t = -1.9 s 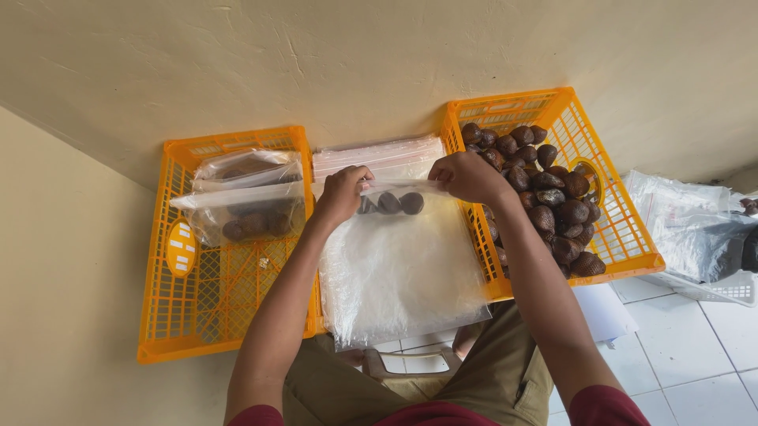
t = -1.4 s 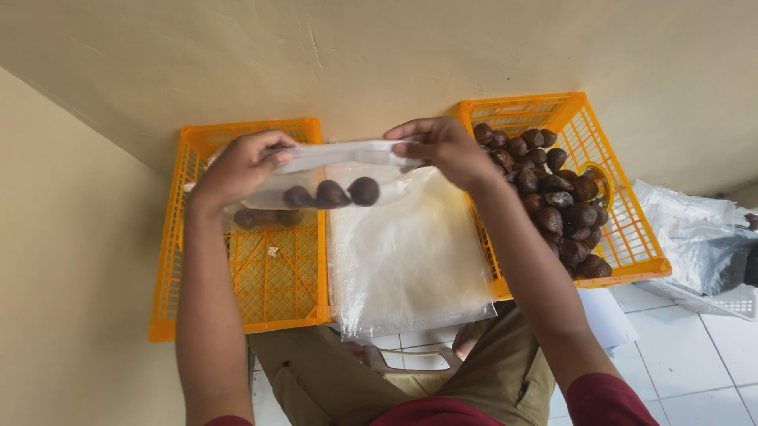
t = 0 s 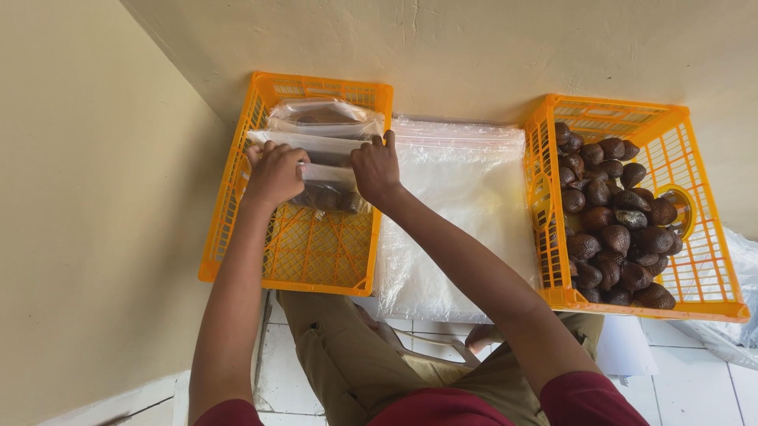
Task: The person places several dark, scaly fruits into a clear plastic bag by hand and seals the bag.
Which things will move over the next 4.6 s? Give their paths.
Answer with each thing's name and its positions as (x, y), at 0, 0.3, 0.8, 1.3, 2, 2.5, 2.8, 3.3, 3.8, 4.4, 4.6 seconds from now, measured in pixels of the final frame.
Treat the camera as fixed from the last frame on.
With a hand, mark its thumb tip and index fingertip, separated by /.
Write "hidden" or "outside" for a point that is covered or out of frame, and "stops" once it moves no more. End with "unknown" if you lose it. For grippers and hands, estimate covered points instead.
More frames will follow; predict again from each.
clear plastic bag with dark fruits: (324, 189) (321, 187) (313, 188) (312, 186) (349, 193) stops
empty clear zip bag: (454, 222) (454, 222) (454, 222) (454, 222) (454, 222) (454, 222) (464, 235) (471, 237) (473, 235) (466, 235) (467, 233)
left hand: (300, 171)/(306, 165) (273, 180)/(253, 166) (290, 171)/(261, 154) (291, 172)/(269, 163) (465, 168)/(473, 153) (448, 168)/(454, 153) (446, 163)/(456, 140) (450, 151)/(454, 142) (451, 161)/(448, 155) (426, 146)/(418, 150) (418, 152)/(415, 141)
right hand: (370, 171)/(363, 171) (369, 171)/(360, 168) (345, 190)/(351, 178) (336, 203)/(351, 177) (487, 162)/(483, 149) (480, 157)/(484, 150) (485, 169)/(488, 152) (499, 164)/(509, 156) (508, 155)/(511, 155) (511, 181)/(519, 173) (516, 179)/(523, 170)

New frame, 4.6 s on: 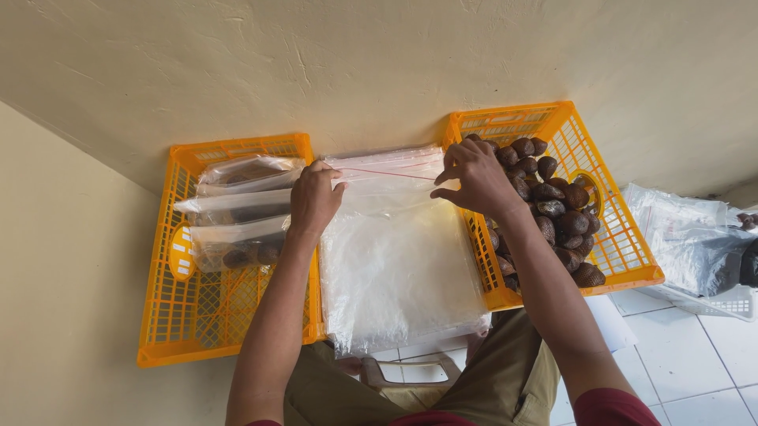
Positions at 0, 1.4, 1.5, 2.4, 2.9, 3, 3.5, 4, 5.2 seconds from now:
left hand: (342, 185)/(339, 176) (337, 193)/(341, 178) (338, 191)/(339, 179) (334, 205)/(334, 173) (330, 188)/(330, 162) (327, 185)/(324, 160) (323, 188)/(318, 164) (337, 185)/(327, 166) (346, 197)/(348, 189)
right hand: (433, 192)/(438, 183) (443, 183)/(439, 165) (445, 183)/(439, 165) (442, 190)/(438, 161) (466, 177)/(456, 154) (466, 175)/(460, 151) (472, 174)/(470, 149) (487, 154)/(479, 138) (475, 155)/(479, 151)

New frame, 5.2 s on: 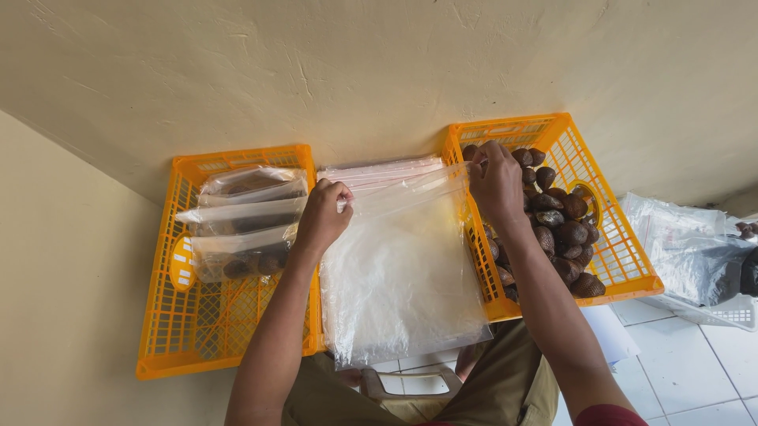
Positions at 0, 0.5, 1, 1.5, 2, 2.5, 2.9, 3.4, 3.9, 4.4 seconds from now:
empty clear zip bag: (403, 254) (403, 255) (400, 248) (399, 248) (399, 246) (398, 244) (398, 243) (397, 233) stops
left hand: (348, 208)/(350, 200) (357, 205)/(366, 182) (338, 199)/(349, 189) (337, 200)/(345, 188) (337, 197)/(345, 184) (334, 210)/(336, 180) (343, 208)/(340, 177) (314, 195)/(321, 162) (327, 192)/(324, 184) (320, 198)/(322, 184)
right hand: (475, 167)/(479, 162) (482, 166)/(475, 167) (450, 173)/(451, 162) (448, 178)/(448, 157) (450, 184)/(445, 157) (450, 193)/(443, 159) (453, 195)/(444, 167) (477, 174)/(461, 150) (456, 172)/(452, 165) (462, 171)/(448, 174)

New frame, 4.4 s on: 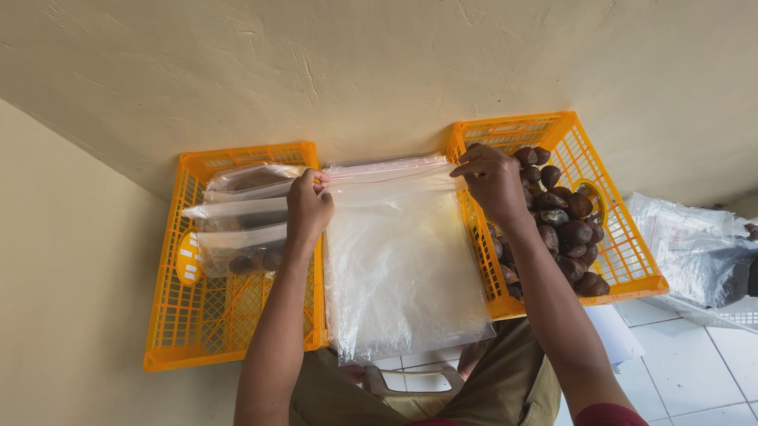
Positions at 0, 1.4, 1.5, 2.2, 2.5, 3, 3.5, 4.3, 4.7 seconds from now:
empty clear zip bag: (398, 230) (399, 229) (399, 228) (400, 222) (398, 208) (398, 205) (395, 205) (406, 201) (397, 196)
left hand: (325, 196)/(327, 182) (345, 203)/(339, 179) (344, 206)/(339, 179) (342, 200)/(343, 174) (321, 198)/(323, 167) (338, 191)/(330, 171) (324, 189)/(328, 183) (365, 207)/(372, 197) (337, 194)/(348, 181)
right hand: (468, 170)/(454, 173) (452, 188)/(450, 156) (450, 188)/(449, 158) (459, 187)/(454, 161) (473, 182)/(472, 154) (463, 173)/(459, 154) (469, 169)/(461, 181) (470, 171)/(475, 146) (456, 180)/(457, 150)

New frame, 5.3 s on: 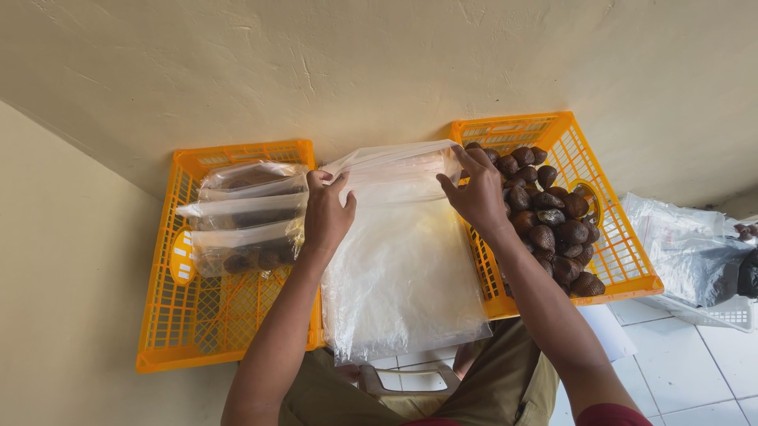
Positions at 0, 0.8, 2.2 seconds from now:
empty clear zip bag: (397, 193) (395, 196) (408, 174)
left hand: (350, 197)/(346, 174) (338, 194)/(335, 174) (340, 201)/(341, 158)
right hand: (445, 179)/(455, 145) (454, 187)/(448, 155) (481, 170)/(476, 136)

